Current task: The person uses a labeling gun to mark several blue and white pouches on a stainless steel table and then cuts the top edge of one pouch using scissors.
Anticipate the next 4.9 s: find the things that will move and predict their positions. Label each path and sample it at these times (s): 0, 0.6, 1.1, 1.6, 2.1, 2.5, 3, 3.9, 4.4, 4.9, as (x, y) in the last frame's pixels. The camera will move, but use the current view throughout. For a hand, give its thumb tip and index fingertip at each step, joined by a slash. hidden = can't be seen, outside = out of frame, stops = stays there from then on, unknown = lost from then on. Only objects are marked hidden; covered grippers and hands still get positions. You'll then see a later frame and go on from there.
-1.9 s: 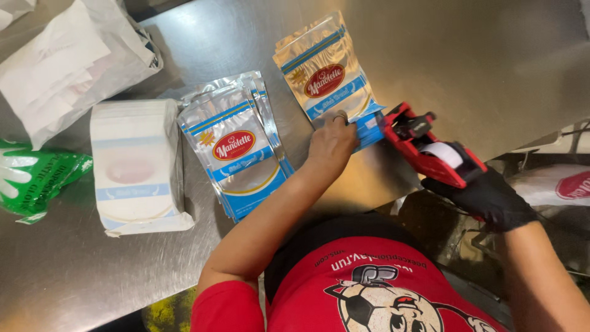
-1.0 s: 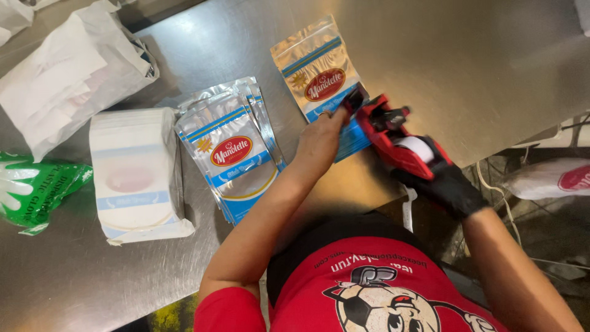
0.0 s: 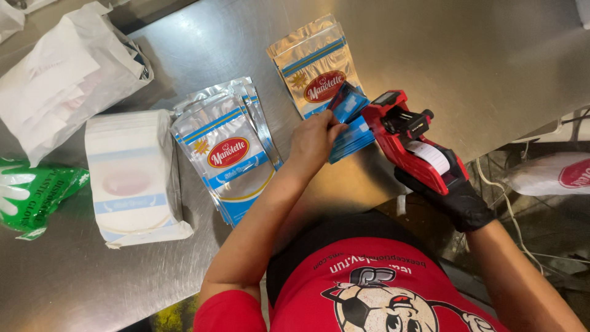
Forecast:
red labeling gun: (411, 143) (409, 144) (436, 149) (416, 146) (418, 149) (435, 154) (437, 153) (416, 152) (435, 156) (410, 144)
left hand: (345, 125)/(335, 125) (344, 131)/(346, 118) (345, 137)/(342, 130) (348, 124)/(337, 125) (343, 123)/(338, 119) (347, 135)/(357, 120) (355, 144)/(348, 135) (353, 134)/(357, 118) (351, 131)/(343, 128) (347, 127)/(355, 110)
right hand: (400, 177)/(405, 156) (410, 181)/(416, 150) (414, 182)/(424, 157) (404, 181)/(409, 159) (406, 181)/(416, 149) (432, 194)/(434, 160) (421, 185)/(434, 156) (420, 190)/(421, 160) (424, 191)/(436, 160) (407, 181)/(410, 147)

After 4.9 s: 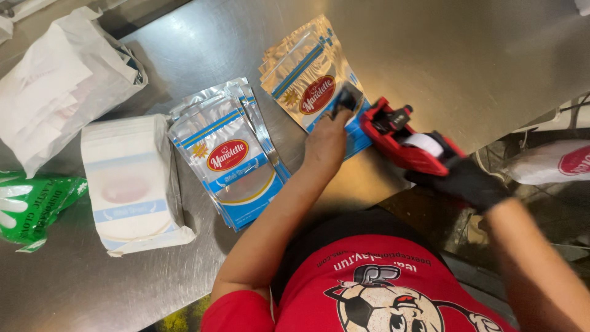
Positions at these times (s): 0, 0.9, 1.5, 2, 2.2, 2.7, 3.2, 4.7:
red labeling gun: (407, 139) (408, 134) (447, 149) (413, 135) (414, 140) (429, 145) (446, 149) (425, 147)
left hand: (343, 125)/(351, 108) (343, 120)/(337, 113) (353, 135)/(352, 131) (349, 122)/(345, 113) (349, 128)/(355, 115) (346, 132)/(347, 123) (355, 139)/(355, 124) (353, 127)/(346, 126)
right hand: (406, 177)/(408, 143) (407, 170)/(420, 137) (432, 185)/(439, 158) (408, 171)/(415, 141) (420, 174)/(423, 147) (419, 181)/(427, 150) (445, 186)/(449, 150) (423, 178)/(434, 143)

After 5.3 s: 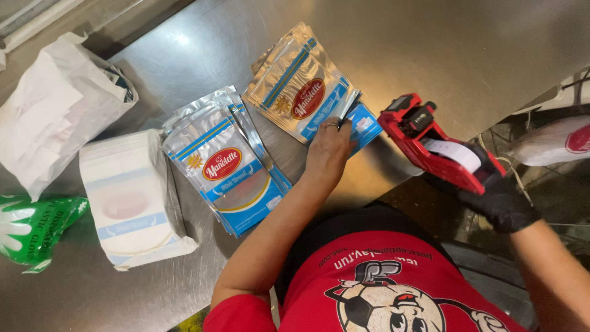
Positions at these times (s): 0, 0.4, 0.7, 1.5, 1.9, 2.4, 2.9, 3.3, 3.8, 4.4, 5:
red labeling gun: (433, 145) (427, 145) (407, 150) (434, 150) (413, 147) (449, 139) (436, 127) (426, 134) (438, 144) (403, 144) (431, 147)
bunch of blue and silver pouches: (306, 93) (307, 94) (305, 91) (311, 96) (310, 96) (301, 98) (172, 82) (196, 154) (203, 163) stops
bunch of blue and silver pouches: hidden hidden hidden hidden hidden (307, 99) (307, 99) (307, 99) (313, 92) (320, 92) (321, 94)
left hand: (354, 145)/(348, 125) (346, 133)/(341, 128) (345, 126)/(337, 121) (350, 136)/(342, 133) (345, 131)/(338, 128) (336, 134)/(343, 106) (165, 179)/(148, 157) (280, 186)/(259, 160) (344, 138)/(343, 138) (338, 134)/(344, 124) (349, 142)/(341, 136)
right hand: (431, 180)/(438, 146) (419, 176)/(429, 140) (413, 181)/(417, 149) (428, 182)/(436, 150) (409, 173)/(415, 140) (449, 183)/(448, 152) (422, 168)/(423, 157) (416, 168)/(419, 155) (422, 180)/(427, 151) (410, 181)/(410, 149) (430, 182)/(437, 148)

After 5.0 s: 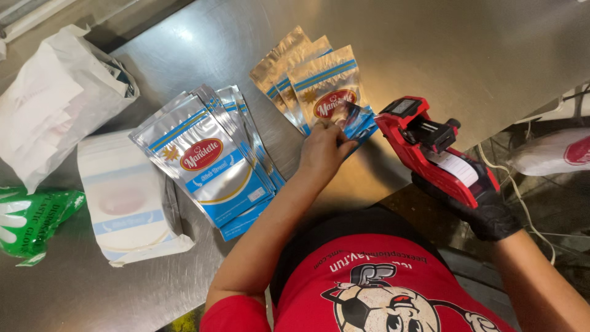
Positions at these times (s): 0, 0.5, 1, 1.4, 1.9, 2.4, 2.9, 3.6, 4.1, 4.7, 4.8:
red labeling gun: (432, 151) (407, 146) (444, 144) (421, 139) (438, 139) (431, 141) (414, 140) (429, 140) (401, 140) (427, 145) (417, 143)
bunch of blue and silver pouches: (325, 95) (314, 95) (319, 96) (315, 99) (312, 99) (313, 101) (310, 102) (309, 104) stops
left hand: (351, 144)/(343, 137) (339, 136)/(348, 124) (348, 140)/(342, 137) (343, 134)/(330, 134) (357, 154)/(349, 137) (350, 142)/(337, 140) (334, 134)/(342, 121) (344, 136)/(338, 133) (335, 130)/(333, 113) (344, 137)/(340, 134) (343, 135)/(340, 130)
right hand: (430, 186)/(438, 152) (421, 178)/(422, 146) (438, 181)/(447, 145) (415, 170)/(421, 135) (438, 178)/(442, 146) (423, 176)/(431, 142) (419, 173)/(418, 146) (417, 178)/(425, 152) (403, 175)/(408, 143) (422, 177)/(426, 152) (412, 174)/(416, 148)

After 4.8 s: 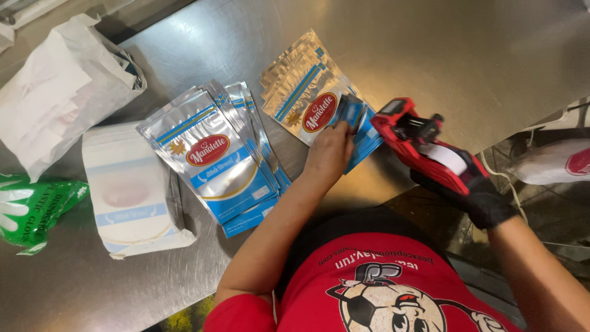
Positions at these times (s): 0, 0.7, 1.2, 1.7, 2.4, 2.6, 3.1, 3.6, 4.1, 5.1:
red labeling gun: (424, 147) (440, 147) (422, 149) (462, 149) (424, 153) (447, 152) (420, 154) (447, 153) (426, 147) (421, 155)
left hand: (351, 136)/(349, 131) (359, 143)/(354, 140) (352, 135)/(349, 125) (363, 146)/(360, 145) (357, 142)/(364, 130) (366, 154)/(362, 135) (349, 135)/(355, 119) (361, 144)/(357, 142) (357, 133)/(353, 130) (352, 140)/(359, 128)
right hand: (418, 177)/(423, 152) (438, 181)/(448, 150) (422, 176)/(429, 143) (457, 186)/(462, 160) (434, 185)/(439, 152) (446, 189)/(456, 155) (425, 183)/(433, 150) (442, 187)/(454, 152) (420, 176)/(428, 143) (432, 183)/(436, 151)

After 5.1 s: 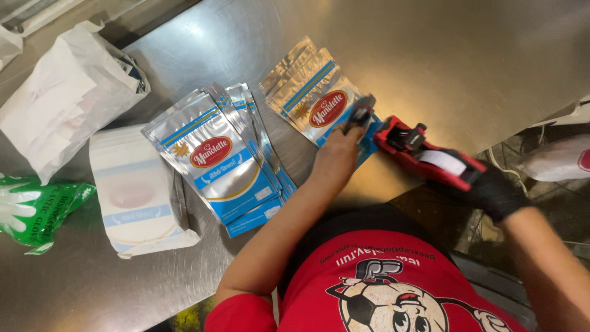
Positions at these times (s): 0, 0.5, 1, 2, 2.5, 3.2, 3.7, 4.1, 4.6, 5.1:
red labeling gun: (425, 155) (444, 150) (428, 152) (446, 159) (414, 150) (448, 147) (431, 144) (441, 150) (425, 147) (439, 148)
left hand: (354, 141)/(361, 129) (358, 143)/(351, 139) (351, 138)/(354, 110) (368, 162)/(365, 132) (346, 140)/(351, 119) (355, 156)/(353, 148) (345, 146)/(353, 122) (355, 151)/(358, 138) (349, 143)/(346, 137) (356, 154)/(358, 143)
right hand: (436, 183)/(440, 151) (440, 180)/(449, 151) (427, 177)/(432, 151) (461, 192)/(469, 164) (420, 178)/(429, 158) (454, 184)/(455, 157) (428, 177)/(431, 156) (461, 186)/(466, 155) (417, 175)/(423, 148) (447, 183)/(453, 147)

